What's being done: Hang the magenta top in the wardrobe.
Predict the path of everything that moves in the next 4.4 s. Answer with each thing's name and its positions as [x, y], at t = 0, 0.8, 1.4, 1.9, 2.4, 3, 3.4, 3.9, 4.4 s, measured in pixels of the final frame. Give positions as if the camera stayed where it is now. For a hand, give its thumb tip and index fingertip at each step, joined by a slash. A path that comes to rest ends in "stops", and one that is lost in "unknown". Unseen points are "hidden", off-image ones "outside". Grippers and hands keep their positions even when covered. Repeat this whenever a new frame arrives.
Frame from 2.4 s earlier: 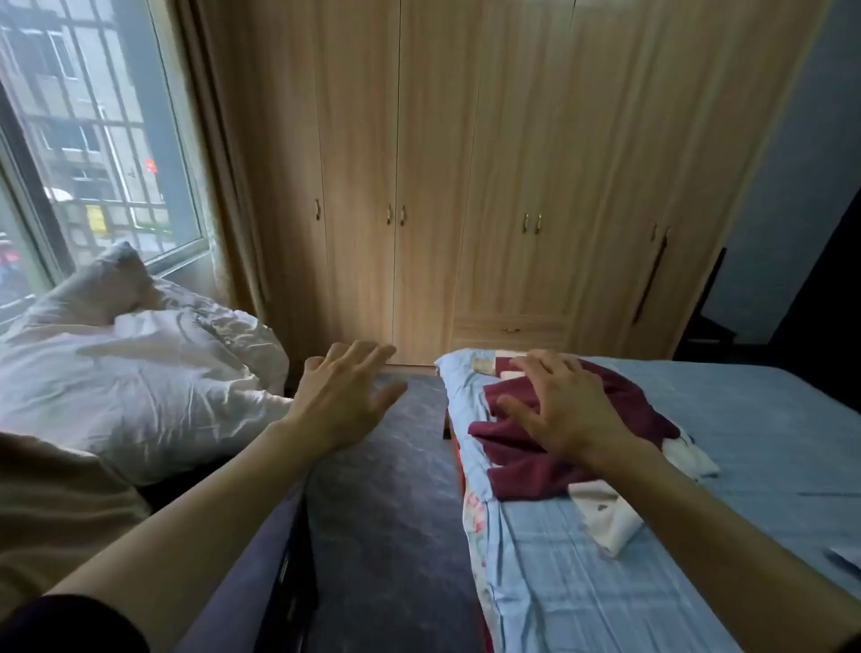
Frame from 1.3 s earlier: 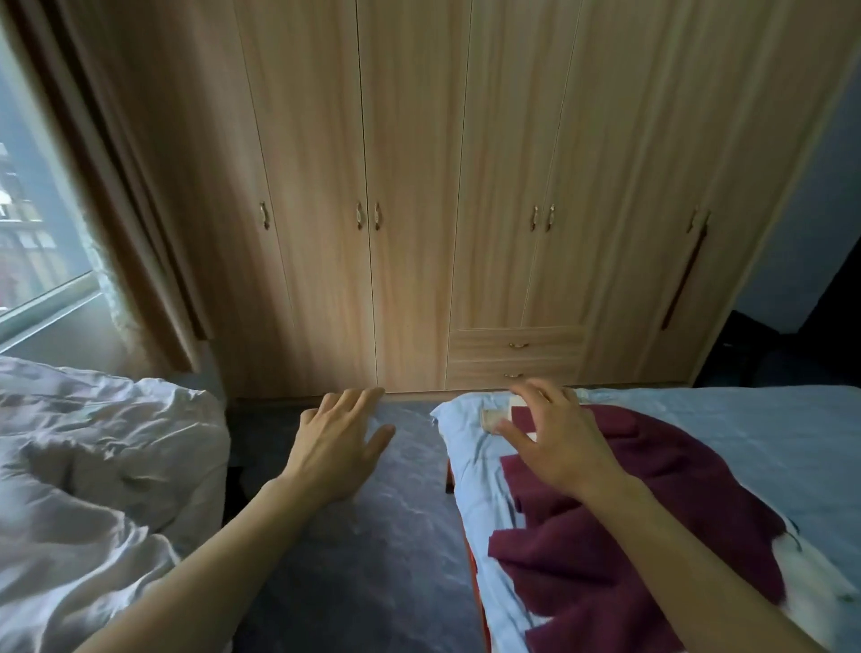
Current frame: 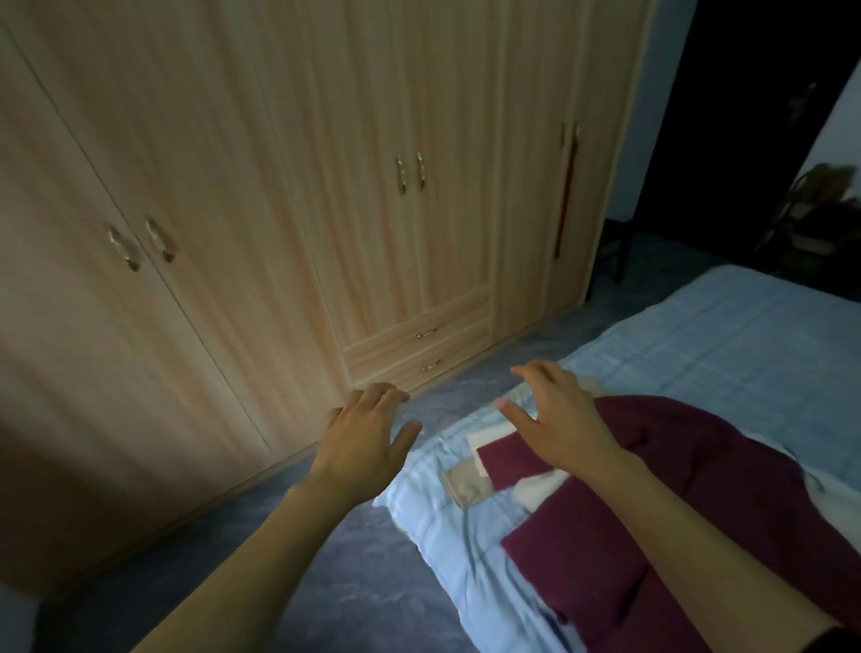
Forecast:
magenta top on a teal hanger: [686, 518] [686, 518] [686, 518] [686, 518] [686, 518] [686, 518] [706, 504] [714, 502] [739, 462]
left hand: [418, 419]/[407, 397] [585, 346]/[587, 346] [692, 376]/[695, 367] [727, 396]/[731, 388] [752, 420]/[754, 414] [740, 446]/[737, 450] [724, 443]/[742, 435] [719, 434]/[733, 432] [752, 392]/[767, 391]
right hand: [500, 402]/[515, 376] [656, 386]/[694, 380] [778, 443]/[815, 442] [804, 445]/[833, 452] [789, 451]/[807, 461] [781, 486]/[778, 488] [791, 500]/[796, 484] [800, 495]/[799, 487] [843, 465]/[853, 450]

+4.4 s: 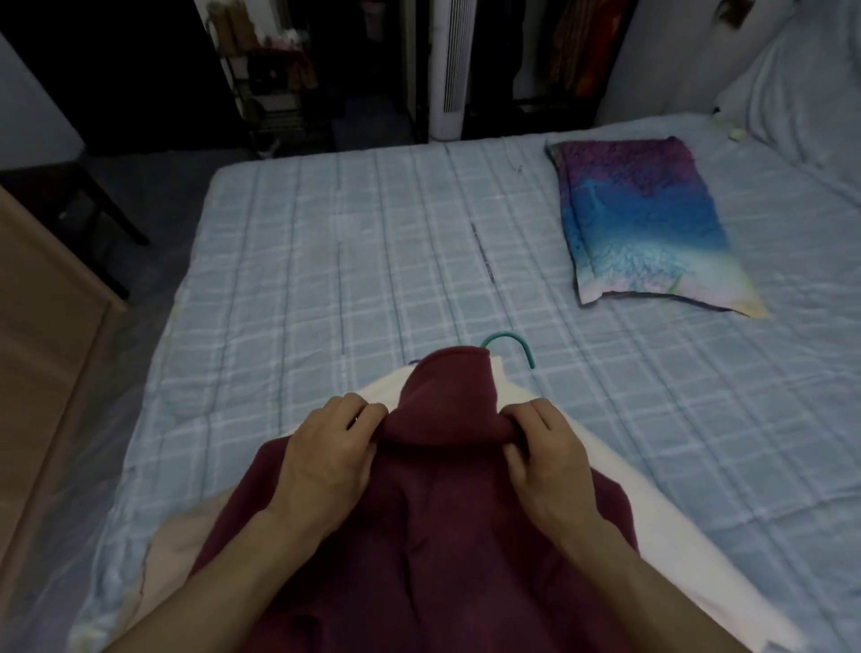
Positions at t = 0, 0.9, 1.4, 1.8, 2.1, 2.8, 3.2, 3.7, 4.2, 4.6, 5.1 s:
magenta top on a teal hanger: [430, 532] [420, 473] [359, 588] outside outside hidden hidden hidden hidden hidden hidden

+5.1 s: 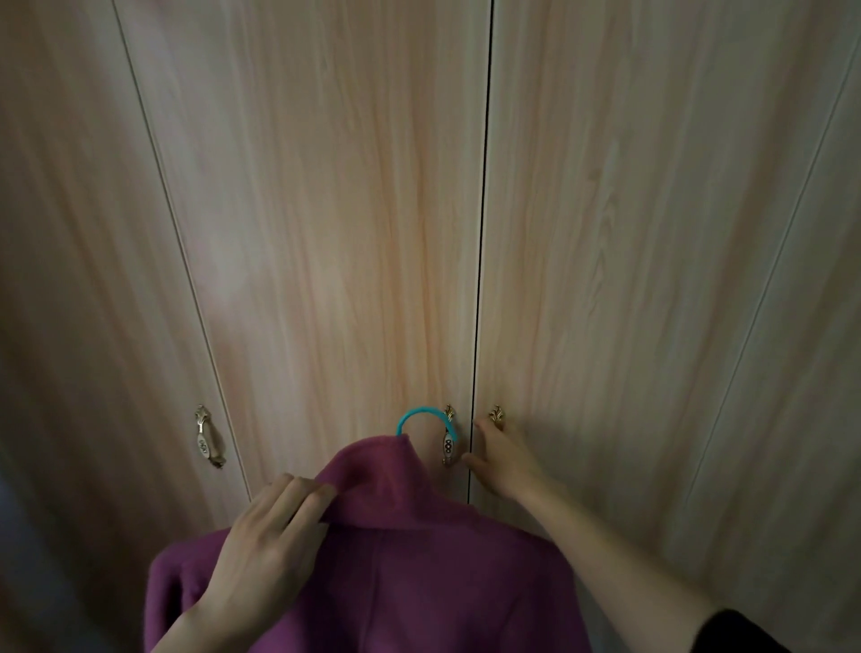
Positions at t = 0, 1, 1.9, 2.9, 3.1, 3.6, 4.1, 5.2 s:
magenta top on a teal hanger: [383, 579] [352, 608] outside outside outside outside outside outside
right-hinged wooden wardrobe door: [626, 289] [641, 303] [675, 302] outside outside outside stops
left hand: [320, 511]/[332, 493] [305, 526]/[315, 508] [331, 566]/[344, 547] outside outside outside outside [491, 454]/[486, 435]
right hand: [463, 454]/[475, 426] [483, 484]/[478, 417] [556, 553]/[531, 489] outside outside outside outside [648, 572]/[651, 545]

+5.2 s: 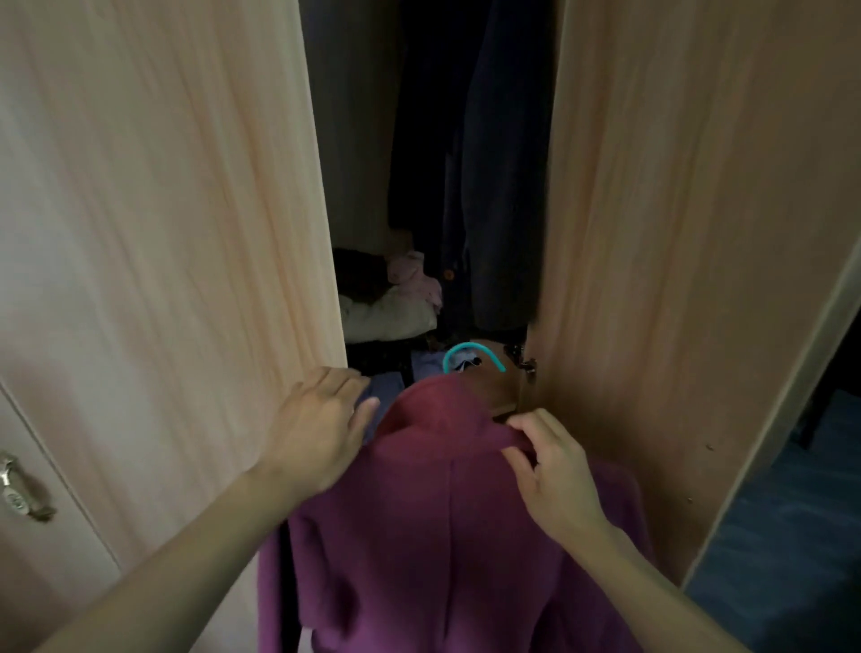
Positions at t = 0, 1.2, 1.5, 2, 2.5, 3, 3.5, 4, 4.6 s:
magenta top on a teal hanger: [444, 545] [465, 472] [477, 489] [466, 608] outside outside outside outside outside
left-hinged wooden wardrobe door: [168, 269] [131, 254] [137, 249] [134, 269] outside outside outside hidden hidden
left hand: [373, 399]/[366, 388] [356, 359]/[359, 320] [355, 389]/[361, 349] [339, 444]/[346, 414] outside/[184, 613] outside outside outside outside
right hand: [505, 452]/[504, 432] [492, 398]/[490, 379] [496, 406]/[495, 384] [501, 473]/[500, 448] [410, 596]/[401, 576] outside outside outside [193, 592]/[181, 569]

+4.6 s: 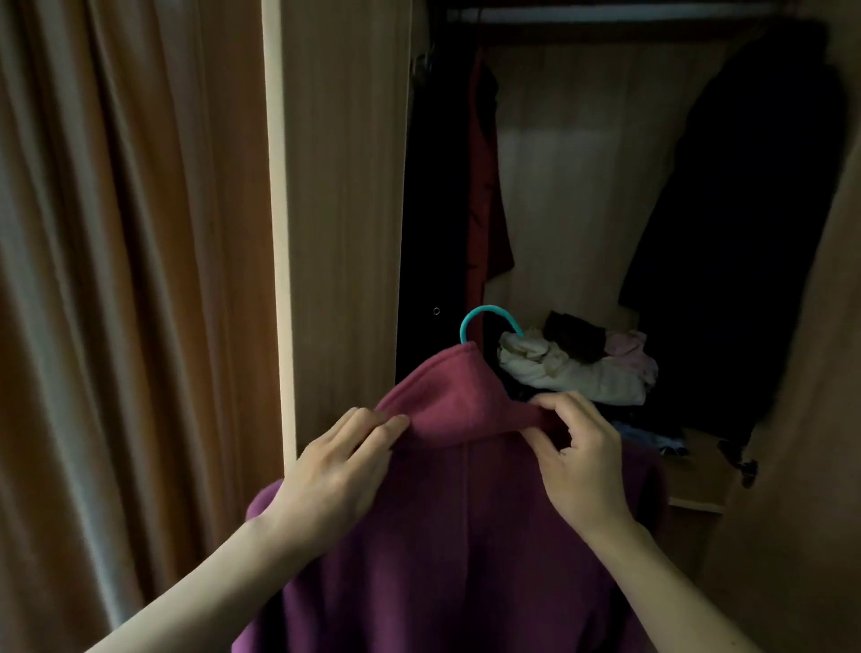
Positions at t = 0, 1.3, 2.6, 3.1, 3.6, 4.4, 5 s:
magenta top on a teal hanger: [457, 545] [600, 274] [554, 180] [564, 150] [534, 122] [504, 122] [485, 137]
left hand: [384, 443]/[401, 416] [564, 195]/[592, 167] [538, 114]/[544, 99] [537, 87]/[545, 72] [507, 64]/[512, 50] [483, 72]/[493, 59] [484, 72]/[481, 61]
right hand: [520, 425]/[525, 408] [656, 185]/[675, 172] [586, 120]/[589, 111] [568, 88]/[570, 80] [532, 61]/[535, 52] [511, 71]/[514, 58] [486, 80]/[483, 71]

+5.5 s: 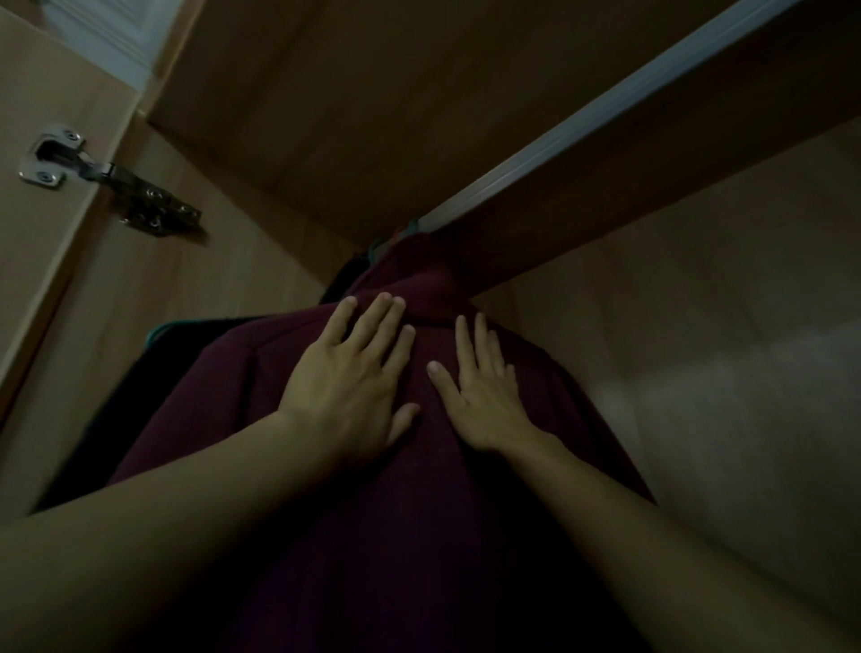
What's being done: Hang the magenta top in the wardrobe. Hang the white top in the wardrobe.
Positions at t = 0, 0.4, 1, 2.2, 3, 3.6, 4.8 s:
magenta top on a teal hanger: [410, 498] outside outside outside outside outside hidden
left hand: [425, 398]/[414, 313] [406, 434]/[396, 351] outside/[466, 543] unknown
right hand: [432, 365]/[461, 318] [412, 460]/[445, 393] outside/[532, 600] unknown

